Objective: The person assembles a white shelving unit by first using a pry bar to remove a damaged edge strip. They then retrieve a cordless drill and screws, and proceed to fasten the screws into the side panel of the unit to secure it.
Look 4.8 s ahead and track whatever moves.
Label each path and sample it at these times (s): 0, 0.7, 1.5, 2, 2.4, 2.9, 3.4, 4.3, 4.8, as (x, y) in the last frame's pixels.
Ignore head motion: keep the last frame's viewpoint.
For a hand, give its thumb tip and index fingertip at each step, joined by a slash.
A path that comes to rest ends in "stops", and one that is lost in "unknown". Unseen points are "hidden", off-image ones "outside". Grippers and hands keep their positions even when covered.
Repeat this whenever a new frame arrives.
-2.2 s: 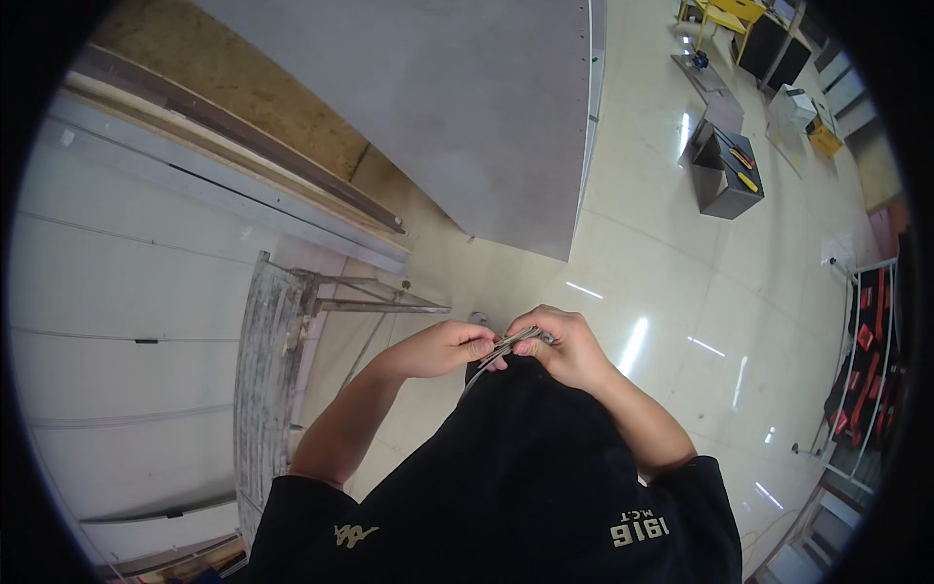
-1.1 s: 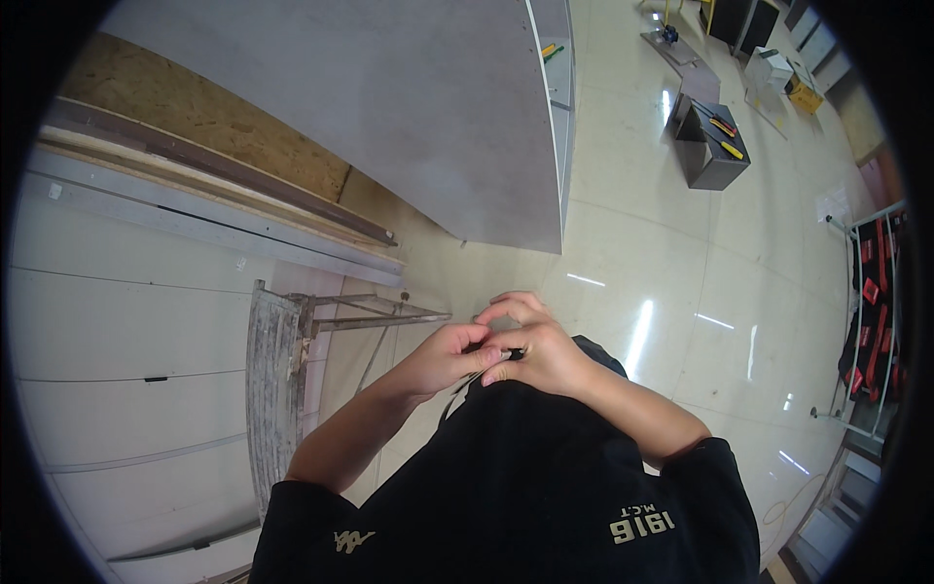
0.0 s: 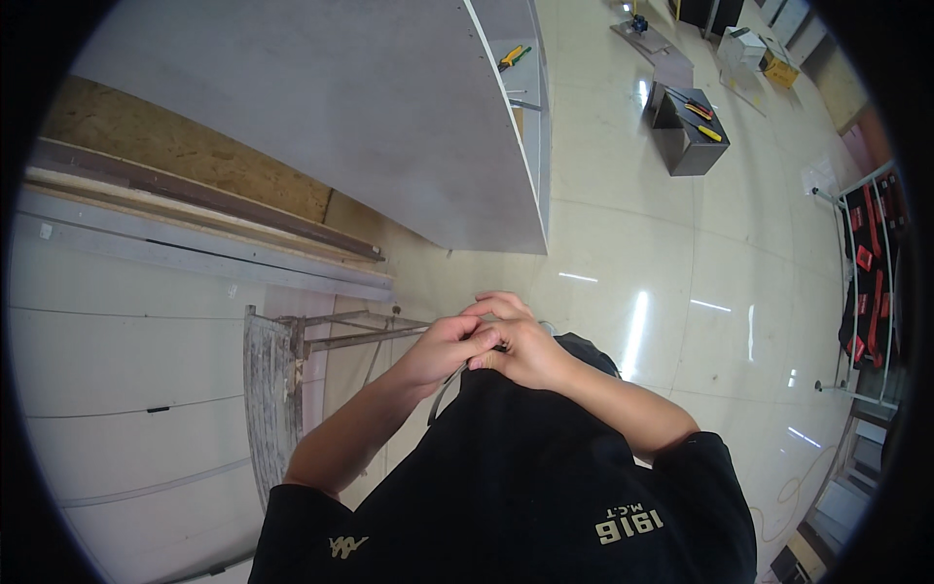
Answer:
bundle of grey edge strips: (482, 350) (478, 341) (488, 323) (490, 324) (479, 318) (482, 329) (494, 351) (478, 353) (520, 301)
left hand: (496, 328)/(500, 344) (487, 356)/(474, 364) (476, 341)/(464, 337) (483, 343)/(462, 336) (472, 334)/(454, 329) (461, 338)/(463, 324) (491, 359)/(485, 359) (478, 362)/(461, 358) (456, 318)/(443, 317)
right hand: (474, 363)/(479, 346) (490, 342)/(492, 328) (482, 329)/(484, 335) (487, 326)/(489, 334) (488, 323)/(489, 322) (487, 334)/(483, 319) (494, 350)/(497, 344) (483, 350)/(480, 354) (550, 316)/(546, 318)

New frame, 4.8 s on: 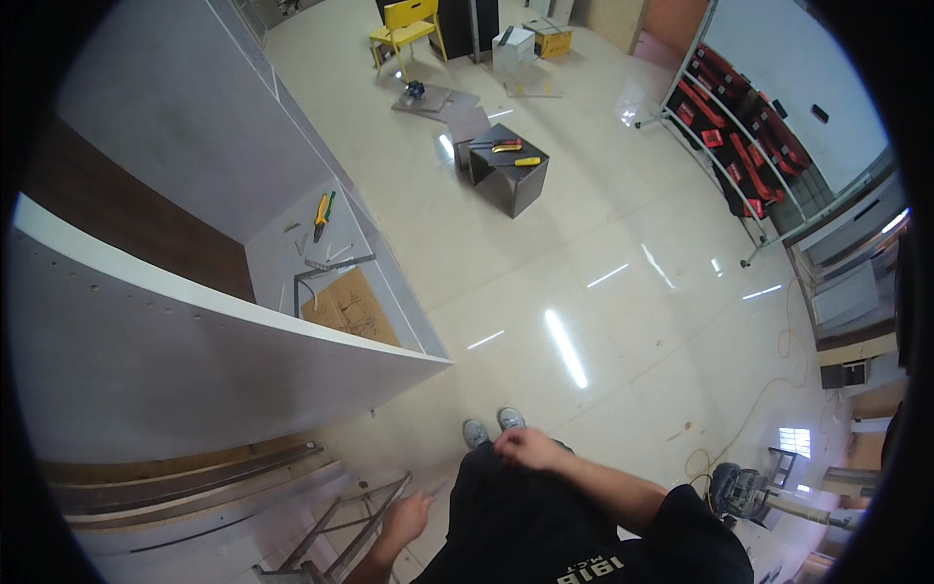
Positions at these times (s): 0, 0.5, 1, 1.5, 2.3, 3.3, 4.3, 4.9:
bundle of grey edge strips: (471, 457) (472, 399) (509, 323) (506, 314) (498, 422) (533, 419) (514, 420) (508, 369)
yellow-handled chisel: (518, 162) (518, 162) (518, 162) (524, 167) (539, 303) (616, 366) (536, 172) (542, 199)
left hand: (432, 500)/(421, 504) (474, 406)/(464, 417) (513, 319)/(517, 333) (512, 310)/(521, 317) (502, 425)/(509, 433) (538, 426)/(544, 433) (511, 419)/(518, 432) (509, 369)/(521, 370)
right hand: (502, 447)/(499, 450) (591, 324)/(592, 326) (556, 171)/(550, 163) (545, 178)/(543, 168) (549, 317)/(557, 313) (625, 386)/(633, 382) (543, 177)/(546, 175) (508, 140)/(507, 138)

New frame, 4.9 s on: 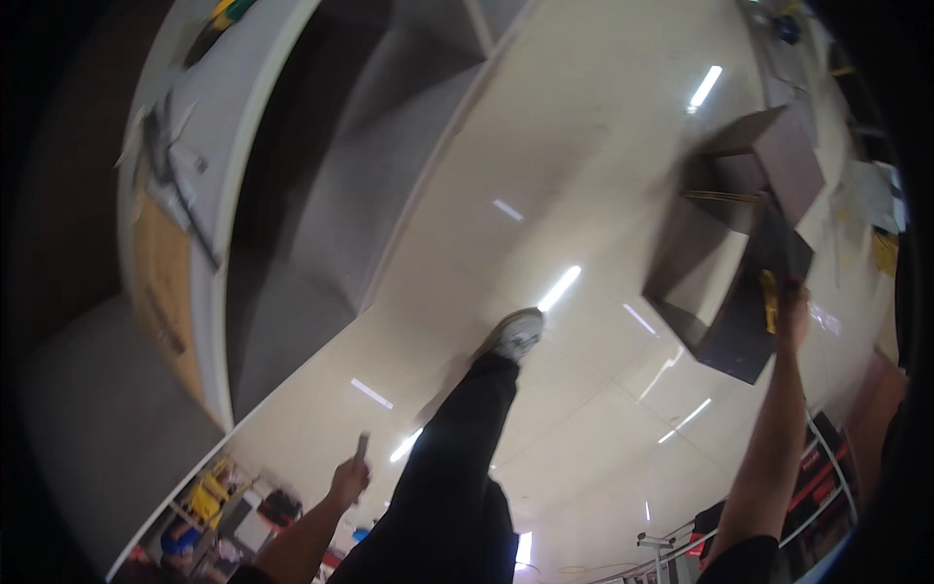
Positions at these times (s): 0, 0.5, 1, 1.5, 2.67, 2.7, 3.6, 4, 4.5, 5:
bundle of grey edge strips: (362, 453) (360, 479) (334, 451) (317, 378) (343, 351) (343, 352) (360, 339) (361, 318) (368, 318) (371, 312)
yellow-handled chisel: (663, 426) (612, 453) (471, 470) (419, 401) (392, 357) stops
pry bar with red and black handle: (790, 277) (588, 456) (465, 463) (414, 393) (367, 357) (369, 357) (340, 353) (354, 353) (355, 354) (362, 351)
left hand: (360, 458)/(366, 473) (351, 473)/(368, 494) (328, 435)/(341, 448) (319, 369)/(324, 382) (342, 340)/(349, 351) (343, 341)/(349, 351) (359, 335)/(366, 344) (362, 317)/(365, 329) (369, 318)/(373, 329) (371, 313)/(376, 325)
right hand: (786, 285)/(789, 277) (597, 458)/(601, 446) (469, 479)/(478, 478) (411, 402)/(424, 403) (382, 369)/(397, 365) (380, 371)/(398, 368) (363, 365)/(369, 371) (378, 367)/(386, 372) stops

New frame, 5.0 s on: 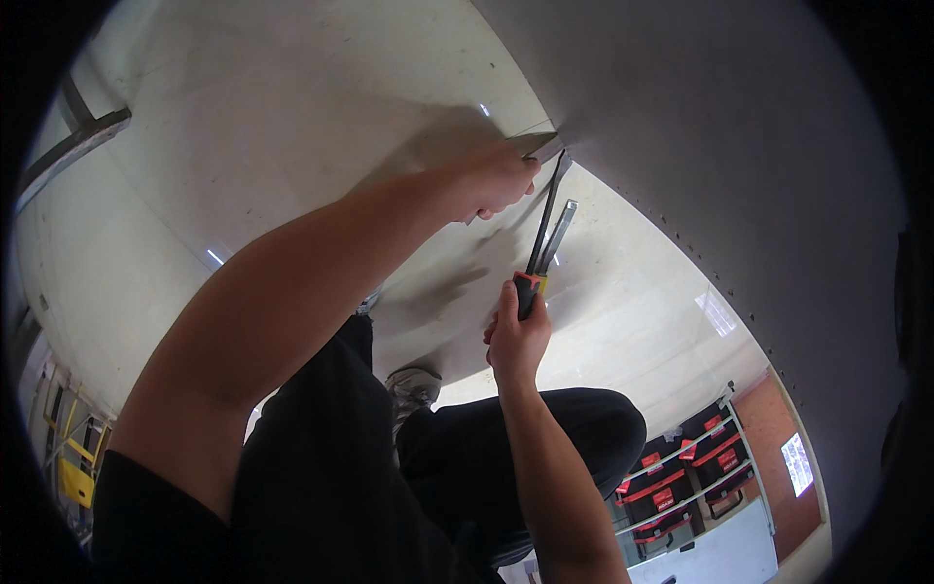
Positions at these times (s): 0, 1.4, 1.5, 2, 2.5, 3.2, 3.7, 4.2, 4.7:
bundle of grey edge strips: (531, 158) (532, 149) (532, 150) (540, 147) (544, 146) (553, 144) (528, 173) (537, 143) (515, 143)
pry bar with red and black handle: (534, 258) (537, 251) (534, 252) (531, 248) (530, 248) (531, 248) (531, 250) (535, 248) (552, 280)
left hand: (537, 162)/(525, 191) (541, 168)/(529, 197) (541, 167)/(528, 196) (550, 171)/(535, 196) (546, 170)/(537, 195) (546, 183)/(547, 191) (559, 148)/(548, 182) (540, 156)/(520, 189) (538, 153)/(509, 158)
right hand: (509, 284)/(505, 300) (509, 278)/(504, 295) (506, 277)/(503, 292) (502, 272)/(500, 282) (503, 270)/(501, 283) (500, 270)/(503, 280) (503, 273)/(508, 280) (508, 269)/(513, 281) (515, 306)/(520, 309)

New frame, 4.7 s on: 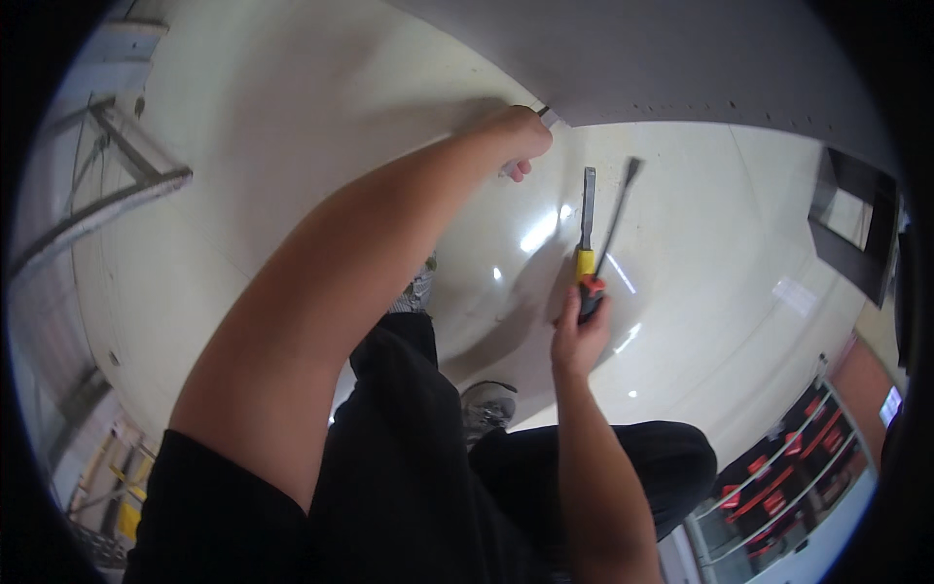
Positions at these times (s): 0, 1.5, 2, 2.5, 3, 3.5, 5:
bundle of grey edge strips: (528, 137) (500, 114) (512, 124) (502, 129) (505, 131) (503, 137) (516, 133)
pry bar with red and black handle: (603, 257) (645, 227) (642, 228) (631, 229) (610, 205) stops
left hand: (550, 139)/(529, 154) (519, 101)/(524, 117) (536, 99)/(529, 133) (523, 111)/(519, 132) (523, 114)/(519, 136) (519, 119)/(518, 144) (534, 110)/(534, 128)
right hand: (574, 291)/(581, 296) (636, 267)/(639, 269) (633, 270)/(638, 269) (631, 278)/(638, 276) (618, 249)/(623, 259) (619, 244)/(629, 247) (613, 245)/(624, 247)

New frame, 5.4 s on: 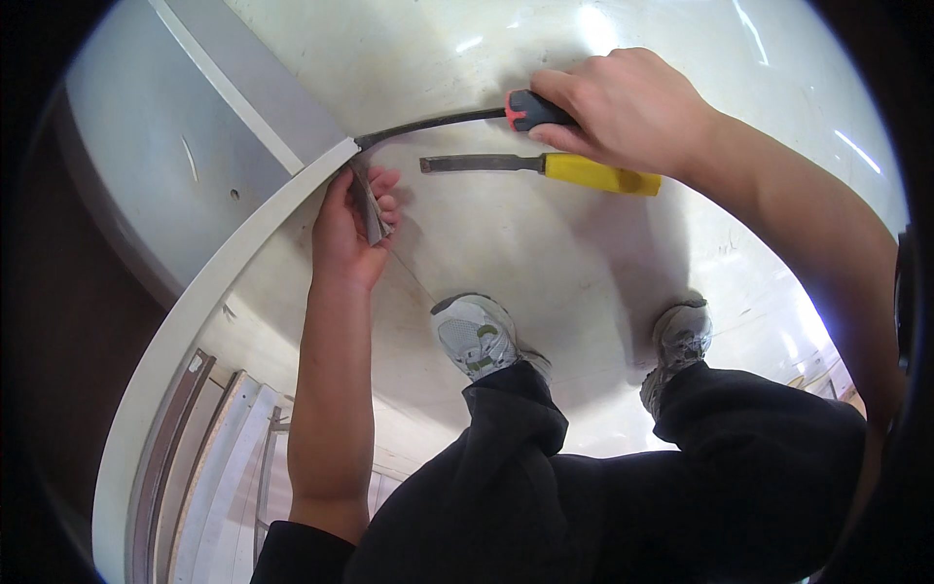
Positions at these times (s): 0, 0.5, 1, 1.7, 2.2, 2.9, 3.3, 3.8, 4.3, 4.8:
left hand: (345, 171)/(374, 170) (348, 175)/(374, 181) (350, 181)/(372, 180) (354, 189)/(378, 182) (345, 172)/(378, 172) (347, 174)/(377, 179) (344, 174)/(374, 179) (339, 178)/(369, 182) (339, 174)/(373, 175) (352, 174)/(389, 174)

